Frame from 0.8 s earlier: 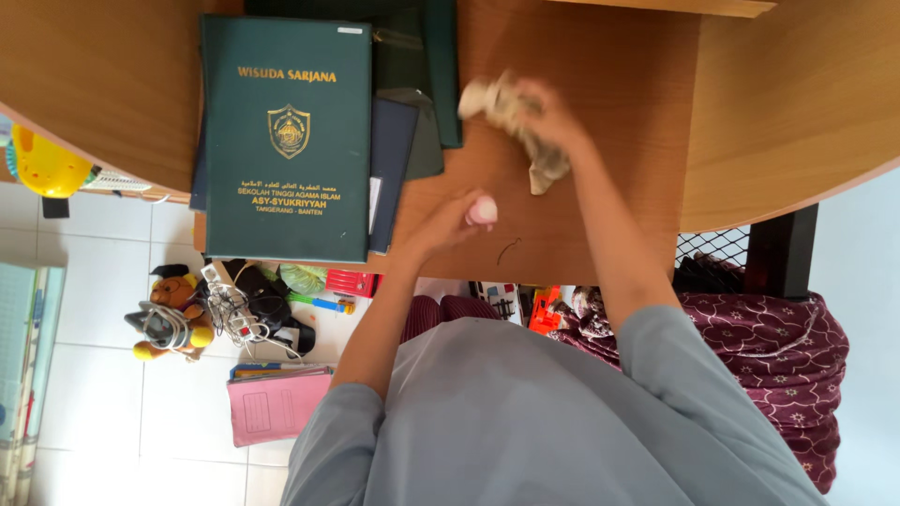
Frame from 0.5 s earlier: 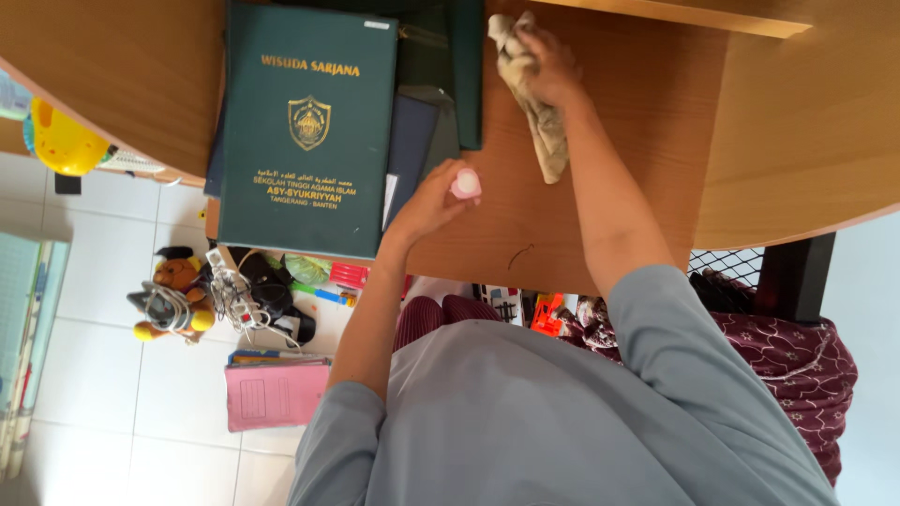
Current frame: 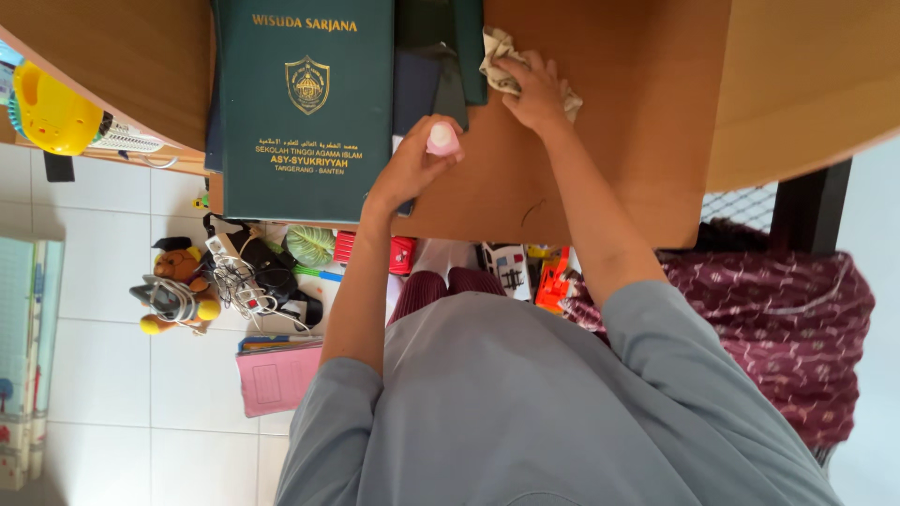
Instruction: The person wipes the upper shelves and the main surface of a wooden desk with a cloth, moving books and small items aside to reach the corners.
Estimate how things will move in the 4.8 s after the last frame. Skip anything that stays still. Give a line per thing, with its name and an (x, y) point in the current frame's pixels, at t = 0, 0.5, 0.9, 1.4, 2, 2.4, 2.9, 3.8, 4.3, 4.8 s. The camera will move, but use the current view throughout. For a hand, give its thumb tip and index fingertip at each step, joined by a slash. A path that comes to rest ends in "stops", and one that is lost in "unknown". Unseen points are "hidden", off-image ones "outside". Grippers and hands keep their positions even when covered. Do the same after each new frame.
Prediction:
beige cloth: (517, 70) (503, 158) (509, 179) (434, 254) (491, 257) (643, 210) (724, 205) (631, 207) (455, 187) (286, 220)
small pink spray bottle: (443, 139) (418, 161) (397, 161) (403, 165) (481, 158) (597, 144) (672, 164) (696, 166) stops
left hand: (460, 160)/(456, 134) (431, 184)/(432, 157) (409, 186)/(409, 161) (415, 188)/(415, 163) (492, 179)/(494, 154) (605, 164)/(602, 130) (677, 180)/(683, 154) (620, 153)/(627, 144) (438, 215)/(438, 187) (193, 241)/(195, 235)
right hand: (508, 100)/(500, 65) (484, 191)/(477, 160) (491, 181)/(496, 157) (442, 245)/(436, 221) (495, 229)/(492, 204) (655, 191)/(672, 166) (736, 198)/(769, 168) (651, 193)/(667, 166) (484, 182)/(484, 146) (357, 183)/(363, 174)

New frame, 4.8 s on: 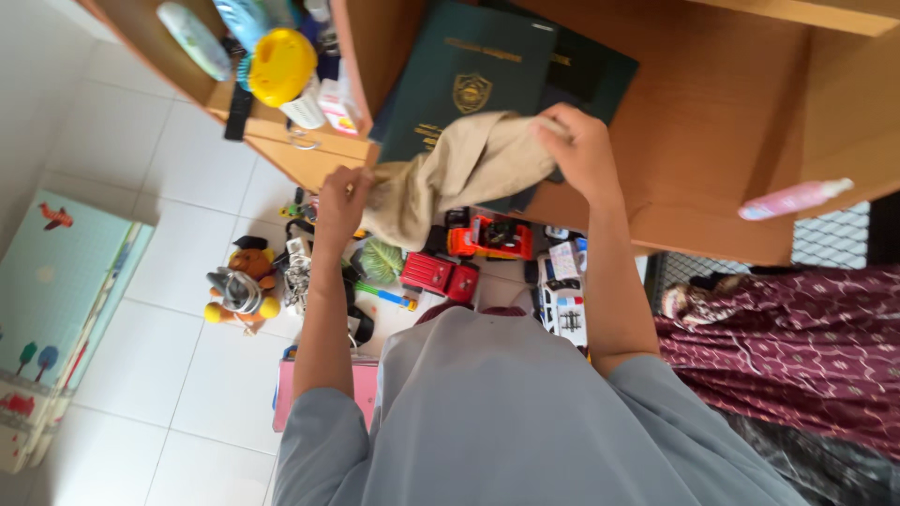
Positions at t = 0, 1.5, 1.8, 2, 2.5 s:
beige cloth: (457, 166) hidden outside outside outside
left hand: (369, 178)/(367, 176) outside outside outside outside

